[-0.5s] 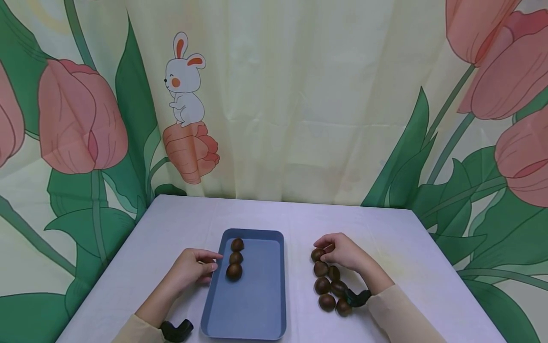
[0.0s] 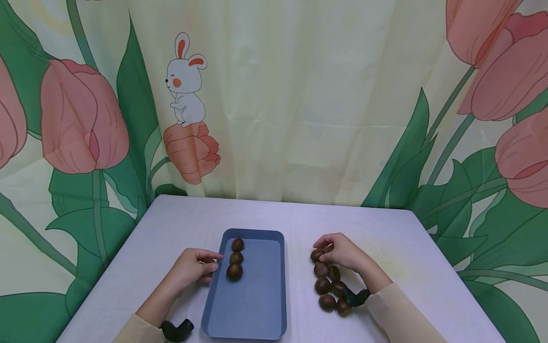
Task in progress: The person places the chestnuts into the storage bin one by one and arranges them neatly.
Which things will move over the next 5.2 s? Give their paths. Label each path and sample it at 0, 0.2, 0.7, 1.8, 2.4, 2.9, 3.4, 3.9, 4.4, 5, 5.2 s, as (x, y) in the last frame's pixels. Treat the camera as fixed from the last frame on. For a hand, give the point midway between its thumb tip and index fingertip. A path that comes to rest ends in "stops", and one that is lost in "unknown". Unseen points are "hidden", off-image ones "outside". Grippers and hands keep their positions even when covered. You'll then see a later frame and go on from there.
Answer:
brown chestnut: (318, 256) (317, 256) (321, 252) (303, 250) (282, 254) (264, 258) (247, 267) (235, 279) (232, 288) stops
right hand: (320, 256) (320, 257) (324, 253) (305, 250) (284, 254) (266, 258) (247, 268) (237, 281) (233, 290) (232, 294) (232, 295)

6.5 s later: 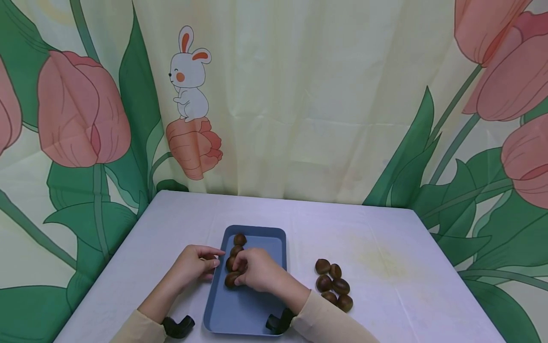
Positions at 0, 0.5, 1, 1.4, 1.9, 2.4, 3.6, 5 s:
brown chestnut: (232, 280) (233, 281) (222, 283) (222, 283) (222, 284) (225, 286) (234, 280) (225, 282)
right hand: (236, 280) (240, 275) (244, 271) (234, 280) (224, 288) (226, 287) (238, 282) (230, 284)

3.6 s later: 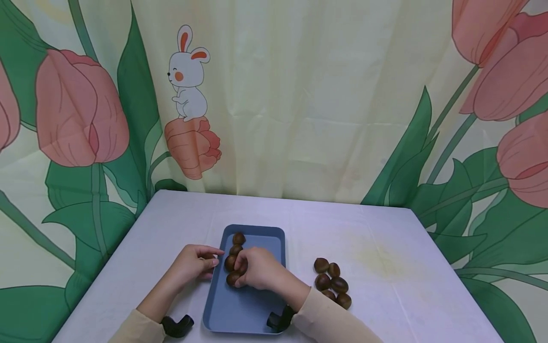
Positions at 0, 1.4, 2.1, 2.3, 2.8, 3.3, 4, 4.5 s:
brown chestnut: (233, 279) (224, 281) (224, 281) (223, 282) (230, 279) (233, 277) (221, 309) (218, 305)
right hand: (237, 282) (229, 283) (228, 285) (225, 286) (232, 282) (239, 277) (230, 296) (223, 306)

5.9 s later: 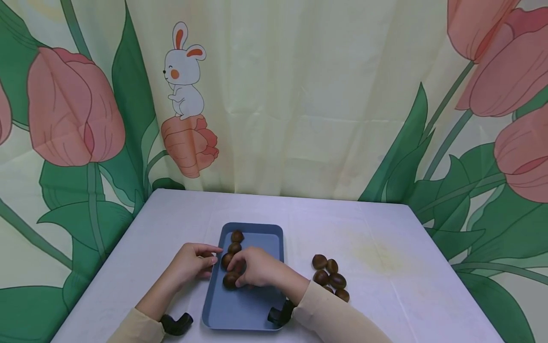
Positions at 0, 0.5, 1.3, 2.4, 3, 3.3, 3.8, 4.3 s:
brown chestnut: (319, 261) (319, 261) (319, 261) (318, 261) (312, 252) (298, 255) (263, 272) (238, 297)
right hand: (235, 282) (243, 268) (296, 249) (321, 262) (314, 254) (300, 255) (265, 274) (240, 300)

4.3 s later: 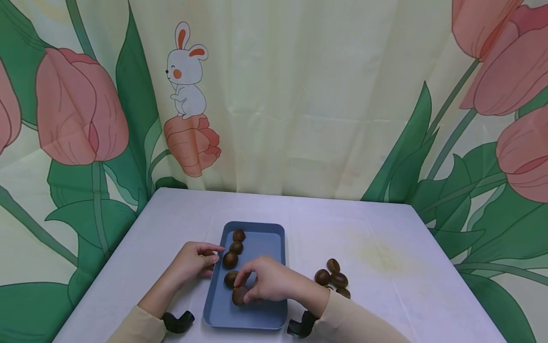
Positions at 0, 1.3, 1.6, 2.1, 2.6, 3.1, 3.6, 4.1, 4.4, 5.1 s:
brown chestnut: (333, 266) (333, 266) (333, 266) (333, 266) (333, 266) (333, 266) (333, 266) (332, 265) (333, 265) (326, 253)
right hand: (242, 298) (234, 297) (235, 295) (242, 284) (270, 268) (320, 254) (338, 260) (336, 265) (334, 265) (327, 253)

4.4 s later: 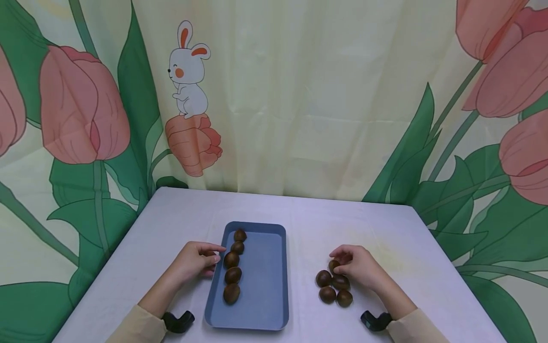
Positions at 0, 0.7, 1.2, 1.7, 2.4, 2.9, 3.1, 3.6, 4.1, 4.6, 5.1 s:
brown chestnut: (335, 266) (328, 254) (307, 238) (283, 231) (261, 229) (259, 237) stops
right hand: (336, 266) (329, 253) (307, 237) (282, 231) (260, 230) (258, 238) (260, 239) (262, 237) (265, 236) (268, 233) (287, 234)

